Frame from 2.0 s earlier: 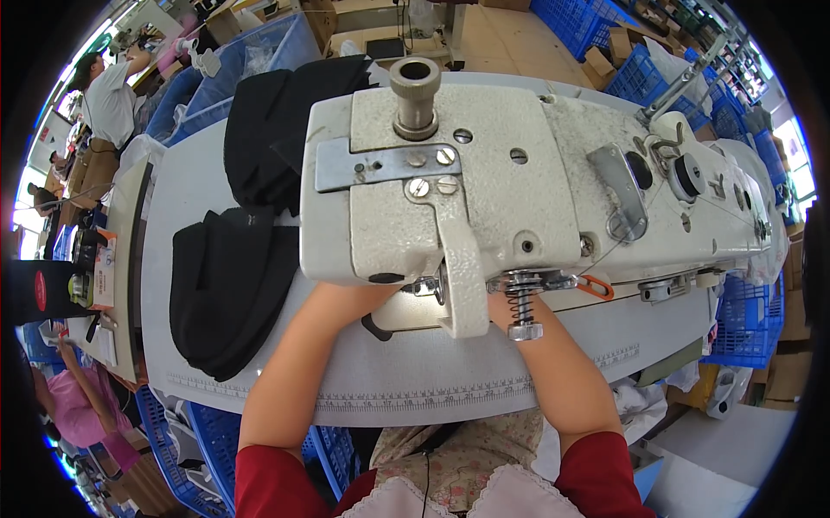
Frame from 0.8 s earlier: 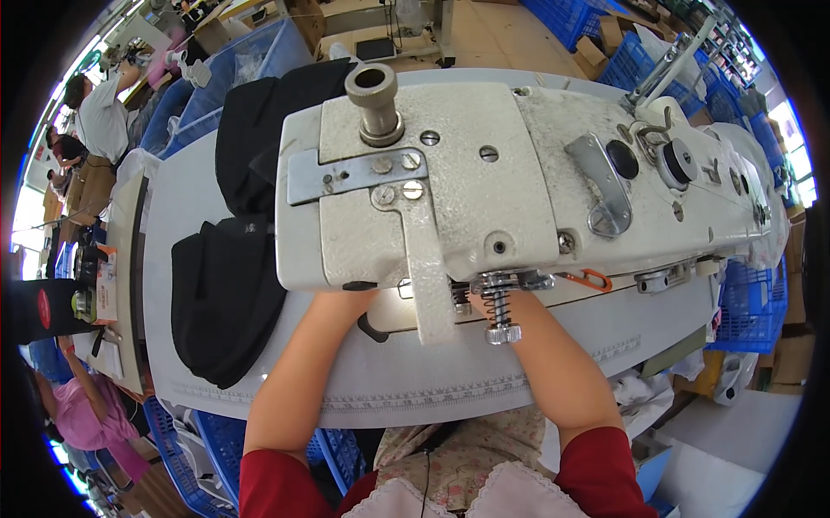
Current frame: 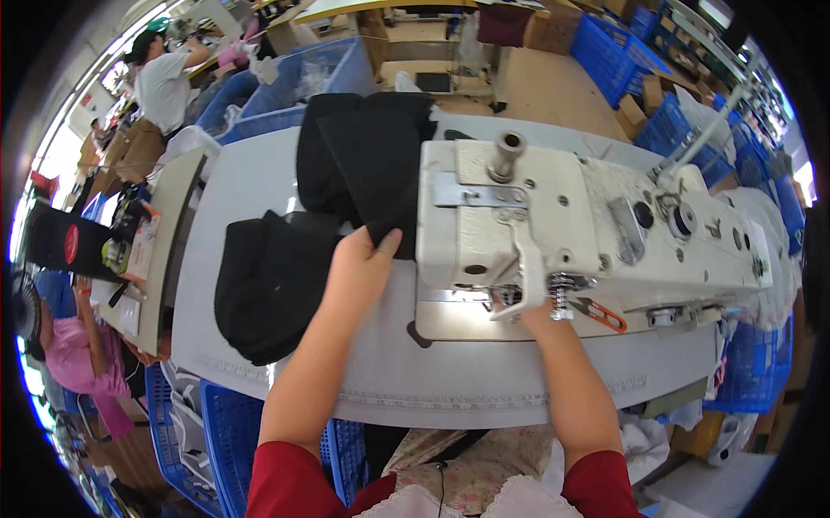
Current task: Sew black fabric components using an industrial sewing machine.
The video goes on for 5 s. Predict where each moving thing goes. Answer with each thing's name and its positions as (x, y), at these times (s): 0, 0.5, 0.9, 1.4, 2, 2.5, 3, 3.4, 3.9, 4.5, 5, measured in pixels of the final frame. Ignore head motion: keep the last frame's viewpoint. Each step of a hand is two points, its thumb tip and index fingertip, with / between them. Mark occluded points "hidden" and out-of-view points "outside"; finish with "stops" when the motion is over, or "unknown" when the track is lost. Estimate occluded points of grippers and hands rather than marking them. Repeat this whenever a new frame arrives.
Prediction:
black mesh fabric piece: (376, 175) (230, 254) (226, 244) (219, 244) (301, 301) (301, 318) (304, 321) (280, 305) (257, 275) (261, 277) (239, 285)
left hand: (399, 235)/(399, 233) (229, 298)/(234, 302) (234, 302)/(240, 311) (233, 306)/(239, 306) (279, 355)/(285, 337) (270, 355)/(295, 356) (286, 355)/(302, 356) (261, 346)/(247, 325) (245, 320)/(232, 310) (241, 311)/(218, 298) (212, 277)/(177, 258)
right hand: (509, 306)/(516, 284) (514, 295)/(519, 273) (518, 288)/(522, 268) (525, 287)/(530, 269) (343, 333)/(335, 326) (357, 322)/(321, 334) (335, 354)/(320, 339) (301, 355)/(310, 326) (399, 372)/(388, 344) (422, 364)/(411, 351) (502, 331)/(503, 325)

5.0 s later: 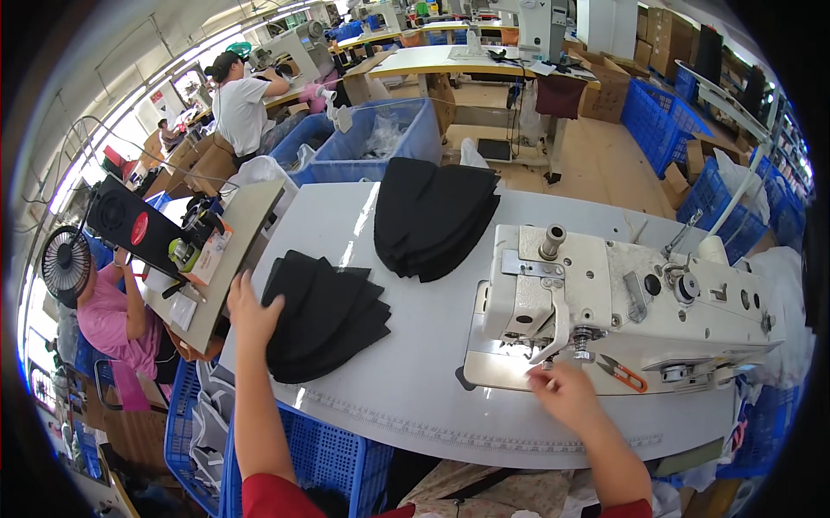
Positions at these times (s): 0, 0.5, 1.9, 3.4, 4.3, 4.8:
black mesh fabric piece: hidden (442, 207) (443, 192) (483, 345) (489, 355) (489, 356)
stack of black fabric pieces: (433, 215) (433, 215) (453, 232) (510, 196) stops
left hand: (278, 298)/(246, 273) (415, 225)/(381, 211) (437, 230)/(416, 218) (491, 329)/(493, 297) (497, 341)/(499, 313) (496, 341)/(498, 313)
right hand: (534, 383)/(536, 379) (562, 347)/(564, 351) (564, 344)/(566, 348) (532, 310)/(531, 310) (534, 345)/(533, 343) (535, 346)/(540, 333)

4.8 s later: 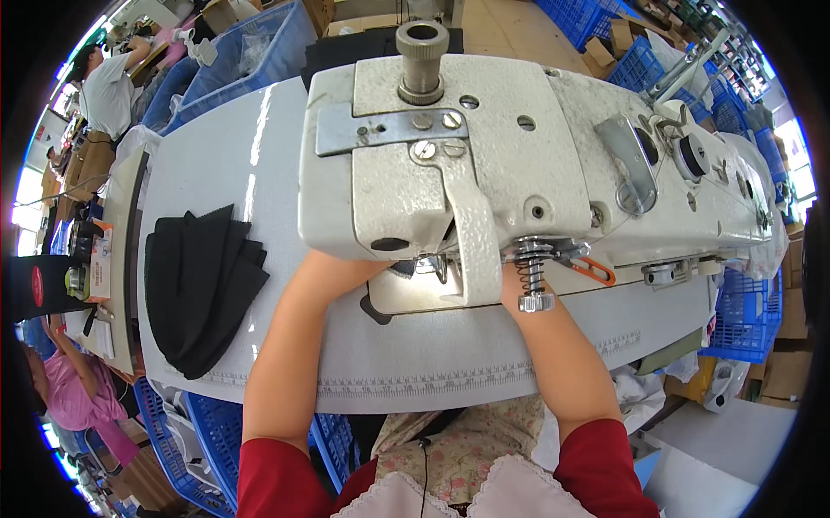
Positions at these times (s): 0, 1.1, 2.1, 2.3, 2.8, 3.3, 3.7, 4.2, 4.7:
black mesh fabric piece: (402, 268) (294, 98) (289, 87) (293, 89) (327, 139) (299, 194) (163, 217) (187, 282) (187, 282)
left hand: (402, 250)/(396, 213) (405, 248)/(398, 208) (390, 233)/(386, 202) (393, 233)/(391, 204) (382, 222)/(387, 194) (294, 265)/(288, 256) (164, 286)/(162, 272) (216, 218)/(191, 198) (371, 106)/(318, 92)
right hand: (457, 242)/(460, 224) (458, 244)/(468, 217) (476, 256)/(493, 224) (478, 257)/(495, 224) (468, 249)/(486, 207) (462, 240)/(475, 193) (461, 240)/(468, 193) (470, 236)/(476, 191) (473, 239)/(478, 200)

